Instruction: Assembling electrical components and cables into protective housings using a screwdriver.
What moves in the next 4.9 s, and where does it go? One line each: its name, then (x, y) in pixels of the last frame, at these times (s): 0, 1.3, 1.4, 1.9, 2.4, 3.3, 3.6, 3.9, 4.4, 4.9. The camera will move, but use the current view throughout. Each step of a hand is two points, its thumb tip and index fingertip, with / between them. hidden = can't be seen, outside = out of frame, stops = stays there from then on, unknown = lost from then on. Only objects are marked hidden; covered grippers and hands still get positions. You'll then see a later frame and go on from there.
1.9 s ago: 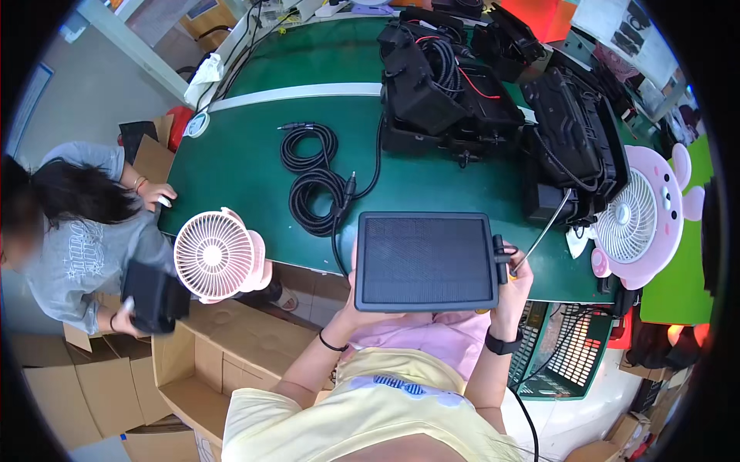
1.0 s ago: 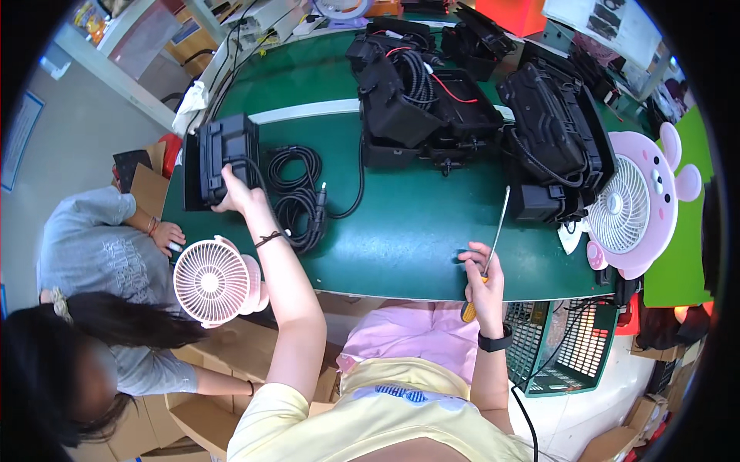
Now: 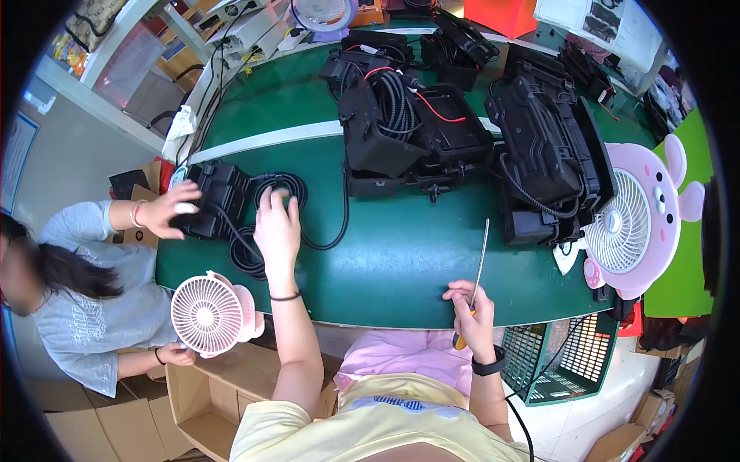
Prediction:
yellow-handled screwdriver: (473, 304) (446, 295) (449, 291) (475, 309) (494, 324) (491, 331) (492, 329) (491, 329) (491, 332) (514, 284)
black housing with solar panel: (364, 55) (294, 63) (250, 62) (318, 288) (424, 280) (426, 292) (427, 292) (426, 291) (426, 288) (422, 305)
coiled black cable: hidden (281, 67) (248, 69) (317, 299) (431, 297) (312, 243) (286, 225) stops
red wire with white connector: hidden (268, 61) (226, 69) (303, 376) (326, 346) (326, 346) (373, 334) (369, 368) (425, 319) (381, 330)
left hand: (293, 200)/(283, 194) (302, 108)/(279, 78) (275, 110)/(243, 83) (346, 333)/(329, 322) (411, 344)/(413, 326) (291, 276)/(274, 259) (354, 339)/(389, 347) (371, 350)/(382, 340) (408, 320)/(430, 285) (408, 353)/(434, 336)
right hand: (454, 294)/(451, 284) (430, 290)/(425, 292) (433, 287)/(429, 290) (457, 305)/(450, 298) (479, 314)/(485, 302) (474, 332)/(481, 321) (476, 332)/(482, 325) (475, 334)/(480, 325) (472, 333)/(478, 318) (488, 276)/(501, 241)

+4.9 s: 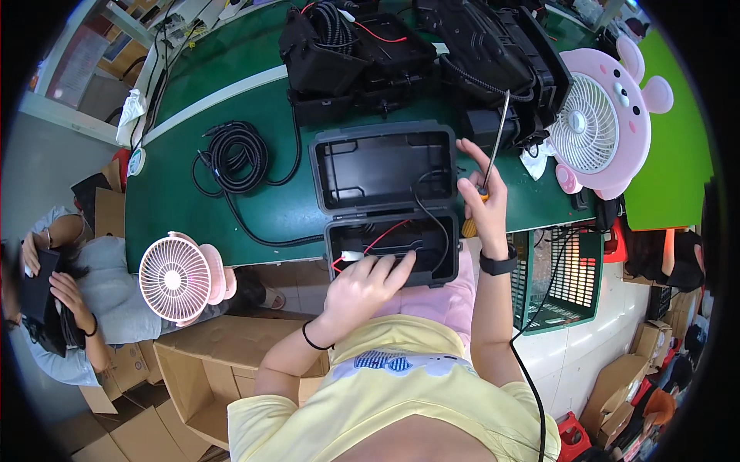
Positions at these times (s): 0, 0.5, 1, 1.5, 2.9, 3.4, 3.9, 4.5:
yellow-handled screwdriver: (484, 187) (494, 184) (485, 189) (479, 180) (464, 202) (469, 215) (459, 190) (490, 223)
black housing with solar panel: (388, 210) (391, 213) (377, 194) (375, 189) (373, 192) (374, 187) (372, 187) (365, 175)
red wire with white connector: (353, 254) (355, 257) (350, 238) (344, 217) hidden hidden hidden hidden
left hand: (387, 277)/(410, 252) (390, 281)/(407, 262) (380, 252)/(349, 206) (356, 250)/(335, 231) (341, 220)/(326, 214) (333, 215)/(299, 165) (337, 207)/(299, 153) (335, 189)/(302, 158)
right hand: (456, 181)/(463, 146) (459, 195)/(459, 141) (449, 178)/(447, 175) (446, 169)/(443, 164) (415, 217)/(434, 181) (426, 206)/(436, 177) (424, 191)/(443, 147) (467, 199)/(473, 192)

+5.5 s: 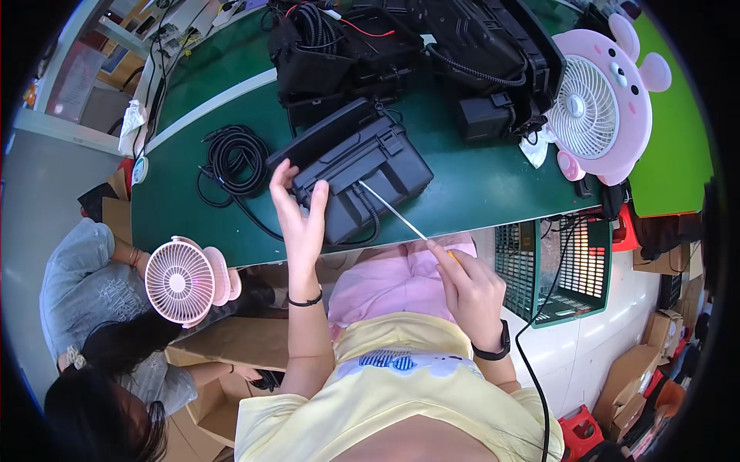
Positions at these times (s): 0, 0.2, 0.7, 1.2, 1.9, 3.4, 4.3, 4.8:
yellow-handled screwdriver: (425, 239) (419, 243) (412, 249) (405, 243) (478, 195) (445, 179) (433, 195) (428, 186)
black housing with solar panel: (358, 173) (358, 171) (349, 166) (344, 167) (339, 204) (193, 172) (149, 167) (149, 167)
black housing with solar panel: hidden hidden hidden hidden (273, 4) (273, 4) (263, 15) (240, 38)
left hand: (320, 182)/(286, 161) (334, 196)/(296, 171) (335, 201)/(288, 177) (331, 198)/(286, 175) (320, 257)/(272, 212) (181, 200)/(176, 205) (267, 52)/(258, 34) (251, 63)/(231, 62)
right hand: (443, 269)/(433, 244) (437, 274)/(427, 246) (433, 280)/(424, 250) (420, 270)/(412, 246) (453, 208)/(459, 200) (422, 188)/(425, 187) (412, 203)/(417, 200) (410, 193)/(414, 188)

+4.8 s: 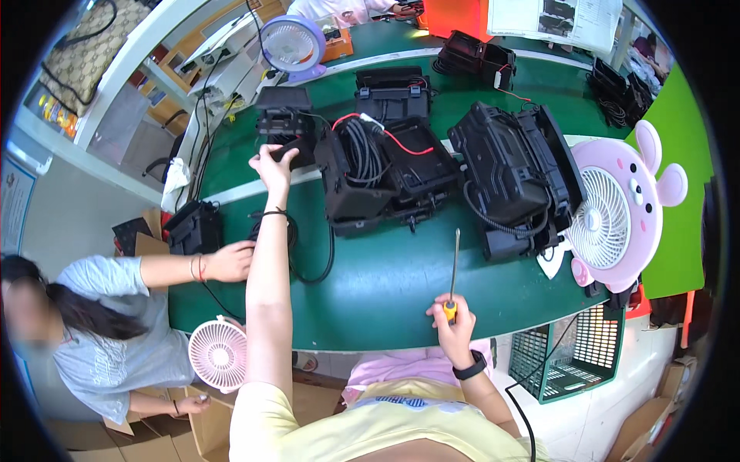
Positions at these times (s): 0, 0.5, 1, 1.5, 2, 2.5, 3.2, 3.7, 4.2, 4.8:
yellow-handled screwdriver: (451, 298) (460, 297) (496, 336) (494, 332) (495, 332) (487, 337) (485, 332) (429, 356) (477, 277) (488, 318)
black housing with solar panel: (286, 125) (283, 255) (409, 291) (431, 317) (417, 313) (412, 312) (408, 318) (405, 323) (402, 322) (395, 321)
coiled black cable: hidden hidden (395, 297) (416, 321) (410, 338) (295, 305) stops
left hand: (296, 151)/(276, 147) (317, 304)/(289, 307) (419, 373)/(426, 366) (426, 350)/(408, 338) (407, 350)/(391, 322) (288, 318)/(267, 310) (397, 377)/(404, 370) (395, 371)/(404, 348) (413, 375)/(426, 344) (406, 356)/(398, 325)
right hand: (434, 304)/(438, 299) (442, 305)/(443, 300) (478, 336)/(480, 321) (468, 345)/(477, 323) (465, 349)/(478, 333) (459, 352)/(472, 336) (459, 347)/(471, 332) (440, 366)/(437, 354) (460, 290)/(470, 278) (448, 317)/(469, 320)

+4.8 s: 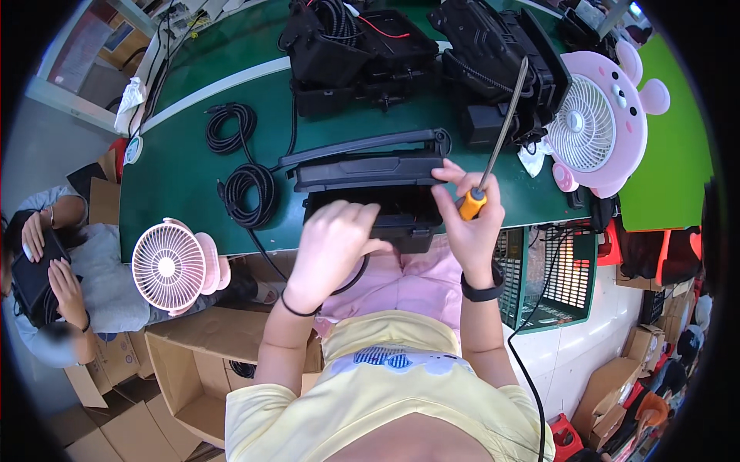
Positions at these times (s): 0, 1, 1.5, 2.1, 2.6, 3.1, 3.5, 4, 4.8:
yellow-handled screwdriver: (481, 187) (446, 217) (473, 209) (480, 148) (415, 208) (457, 163) (454, 170) (476, 200) (411, 247)
black housing with solar panel: (372, 191) (357, 203) (363, 200) (365, 200) (362, 190) (367, 197) (364, 193) (375, 187) (357, 179)
left hand: (384, 246)/(372, 206) (334, 218)/(302, 190) (340, 225)/(310, 220) (343, 226)/(313, 221) (338, 214)/(309, 198) (311, 210)/(299, 201) (321, 205)/(281, 173) (366, 197)/(346, 130) (330, 188)/(291, 157)
right hand: (434, 188)/(460, 189) (392, 226)/(433, 217) (415, 225)/(442, 219) (422, 168)/(452, 165) (406, 193)/(428, 191) (418, 189)/(441, 174) (413, 192)/(439, 185) (464, 211)/(466, 191) (428, 278)/(421, 249)

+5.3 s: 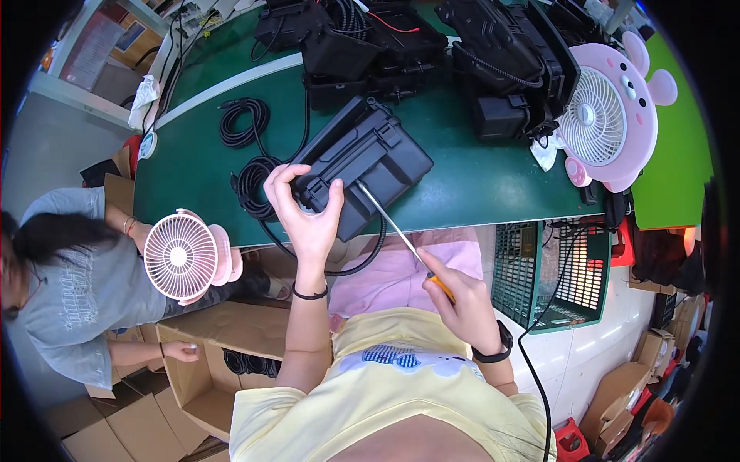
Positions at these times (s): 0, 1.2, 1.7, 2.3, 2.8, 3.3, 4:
yellow-handled screwdriver: (420, 259) (485, 177) (475, 167) (461, 173) (452, 181) (439, 188) (453, 181)
black housing with solar panel: (363, 169) (371, 204) (331, 177) (205, 117) (180, 137) (180, 137) hidden
black housing with solar panel: (283, 23) (283, 23) (283, 23) (283, 23) (283, 23) (276, 23) (186, 62)
left hand: (336, 183)/(306, 168) (366, 256)/(278, 205) (317, 228)/(251, 183) (192, 133)/(163, 153) (209, 53)/(200, 44) (263, 63)/(269, 20) (222, 121)/(164, 115)
right hand: (427, 283)/(423, 247) (445, 183)/(465, 182) (431, 168)/(454, 173) (437, 186)/(440, 184) (431, 191)/(434, 188) (422, 197)/(424, 193) (435, 190)/(434, 185)

